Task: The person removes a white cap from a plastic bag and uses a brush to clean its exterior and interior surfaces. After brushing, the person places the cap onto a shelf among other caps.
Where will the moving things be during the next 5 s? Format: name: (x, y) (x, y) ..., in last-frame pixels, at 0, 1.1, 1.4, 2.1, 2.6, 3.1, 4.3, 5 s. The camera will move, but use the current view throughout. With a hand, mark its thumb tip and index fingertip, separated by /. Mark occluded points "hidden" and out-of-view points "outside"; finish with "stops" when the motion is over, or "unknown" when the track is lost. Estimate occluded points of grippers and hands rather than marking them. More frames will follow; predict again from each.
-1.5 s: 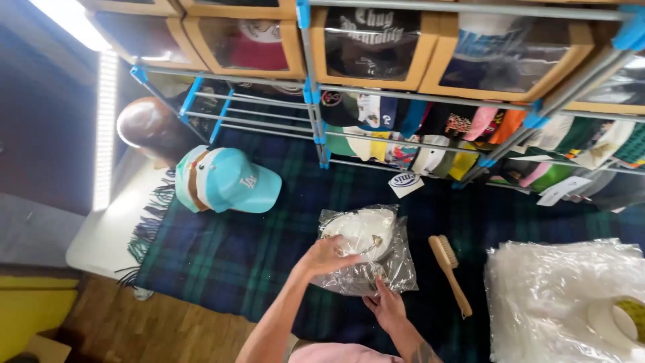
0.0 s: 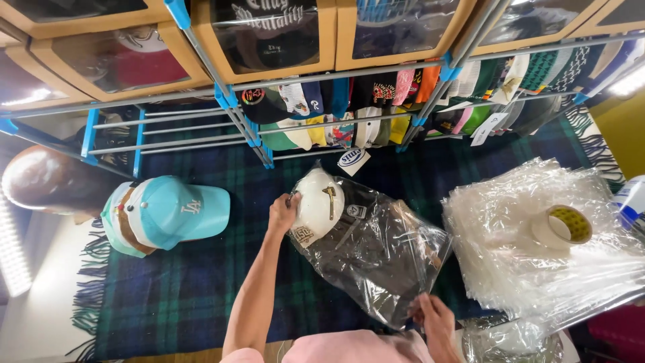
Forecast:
white cap with black brim: (328, 209) (327, 211) (327, 211) (326, 215) (312, 241) (342, 225) (335, 239) (335, 239)
clear plastic bag: (368, 247) (354, 247) (355, 246) (363, 249) (322, 255) (155, 322) (377, 206) (373, 262)
left hand: (298, 192)/(294, 203) (388, 314)/(379, 291) (380, 287)/(372, 292) (377, 289)/(370, 272) (226, 241)/(232, 255) outside (303, 262)/(305, 265) (310, 295)/(316, 308)
right hand: (424, 295)/(414, 299) (417, 286)/(415, 290) (421, 285)/(420, 289) (357, 231)/(373, 228) (357, 247)/(365, 236) (377, 247)/(380, 249) (415, 299)/(411, 304) (340, 224)/(329, 232)

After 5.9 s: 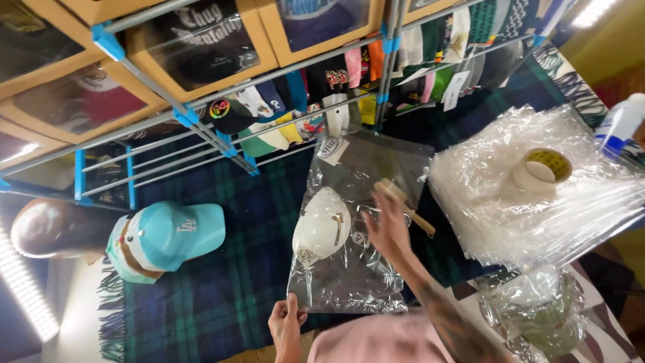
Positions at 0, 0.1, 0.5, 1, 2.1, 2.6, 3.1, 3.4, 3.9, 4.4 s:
white cap with black brim: (332, 228) (332, 228) (332, 228) (332, 228) (332, 228) (329, 220) (324, 210) (308, 202) (321, 196) (293, 196)
clear plastic bag: (358, 224) (356, 224) (355, 225) (360, 236) (464, 155) (470, 116) stops
wooden brush: (404, 207) (404, 207) (404, 207) (404, 207) (404, 207) (404, 207) (389, 203) (391, 207) (317, 198) (294, 228)
left hand: (291, 294)/(296, 308) (307, 281)/(289, 273) (404, 225)/(425, 223) (395, 184)/(395, 190) (391, 107)/(383, 101) (323, 214)/(315, 211) (343, 235)/(348, 249) (311, 225)/(312, 223) (327, 233)/(312, 215) (295, 231)/(303, 216)
right hand: (362, 212)/(372, 189) (393, 269)/(409, 262) (403, 293)/(400, 302) (457, 295)/(449, 298) (573, 128)/(561, 132) (562, 75)/(568, 71) (393, 216)/(402, 197) (401, 220)/(406, 214) (330, 216)/(325, 188) (315, 237)/(305, 208)

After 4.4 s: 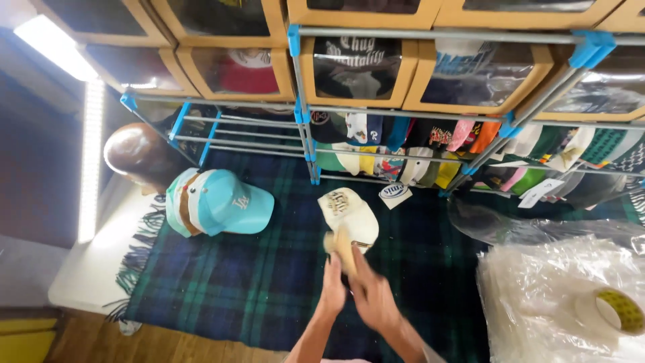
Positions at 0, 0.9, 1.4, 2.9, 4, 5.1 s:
white cap with black brim: (348, 224) (367, 241) (363, 234) (342, 229) (330, 251) (345, 230)
wooden brush: (346, 257) (361, 266) (362, 250) (393, 233) (381, 217) (385, 220)
left hand: (338, 257)/(350, 247) (341, 259)/(339, 242) (329, 253)/(344, 237) (316, 249)/(333, 249) (319, 236)/(335, 224) (301, 257)/(318, 248)
right hand: (356, 274)/(359, 243) (364, 281)/(372, 252) (366, 269)/(373, 242) (392, 254)/(404, 230) (381, 248)/(377, 222) (385, 249)/(387, 220)

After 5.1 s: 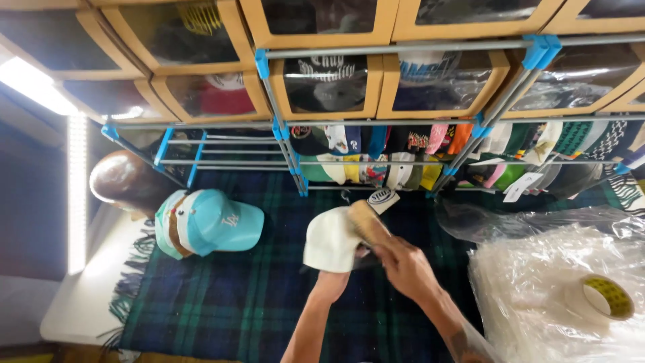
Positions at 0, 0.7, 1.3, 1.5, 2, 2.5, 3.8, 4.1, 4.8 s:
white cap with black brim: (338, 242) (343, 247) (325, 256) (324, 264) (333, 265) (345, 256) (317, 240) (328, 241) (349, 241)
wooden brush: (373, 230) (353, 260) (380, 239) (356, 285) (393, 218) (377, 249) (382, 237) (389, 228) (368, 240)
left hand: (296, 273)/(312, 263) (329, 240)/(346, 232) (327, 235)/(339, 240) (328, 254)/(338, 254) (348, 260)/(353, 249) (356, 270)/(363, 248) (330, 252)/(330, 230) (331, 245)/(344, 230) (319, 237)/(344, 241)
right hand: (377, 259)/(375, 229) (365, 275)/(347, 256) (379, 275)/(383, 270) (373, 293)/(363, 264) (395, 238)/(398, 209) (389, 273)/(380, 249) (381, 263)/(382, 238) (385, 258)/(389, 230) (382, 259)/(374, 240)

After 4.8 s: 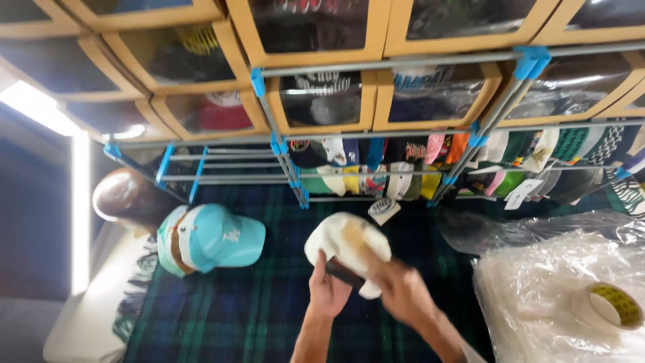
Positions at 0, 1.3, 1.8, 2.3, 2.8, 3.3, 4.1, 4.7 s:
white cap with black brim: (346, 252) (351, 265) (337, 276) (348, 271) (331, 276) (344, 282) (365, 277) (364, 263)
wooden brush: (364, 250) (368, 221) (360, 230) (350, 298) (361, 269) (347, 277) (371, 249) (390, 226)
left hand: (315, 250)/(341, 253) (347, 271)/(357, 244) (350, 297)/(338, 283) (325, 245)/(342, 248) (277, 252)/(300, 258) (289, 268)/(303, 276) (329, 271)/(330, 282) (352, 268)/(357, 258)
right hand: (379, 269)/(370, 249) (375, 249)/(363, 224) (371, 246)/(360, 226) (371, 301)/(358, 286) (376, 278)/(373, 253) (369, 279)/(357, 258) (383, 274)/(369, 253) (403, 249)/(394, 230)

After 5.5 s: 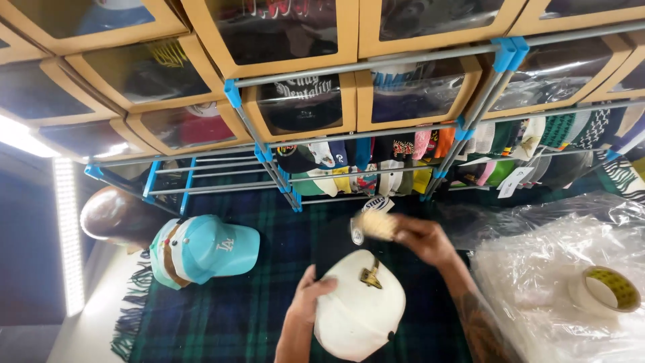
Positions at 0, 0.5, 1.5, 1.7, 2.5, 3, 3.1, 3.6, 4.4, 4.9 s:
white cap with black brim: (359, 292) (371, 261) (346, 238) (368, 232) (352, 232) (343, 224) (345, 226) (320, 232) (345, 241) (366, 250)
wooden brush: (385, 227) (424, 236) (358, 272) (366, 264) (382, 299) (370, 268) (376, 270) (369, 290) (363, 261) (386, 242)
left hand: (336, 283)/(337, 265) (322, 244)/(329, 232) (320, 255)/(322, 237) (336, 265)/(341, 244) (348, 309)/(325, 240) (343, 278)/(342, 249) (355, 295)/(340, 257) (351, 277)/(332, 264) (319, 253)/(316, 231) (342, 235)/(342, 221)
right hand: (398, 240)/(390, 223) (395, 257)/(406, 247) (364, 275)/(355, 267) (371, 251)/(358, 261) (367, 257)/(371, 279) (368, 243)/(359, 267) (374, 243)/(366, 268) (359, 251)/(356, 281) (365, 272)/(360, 251) (396, 263)/(384, 242)

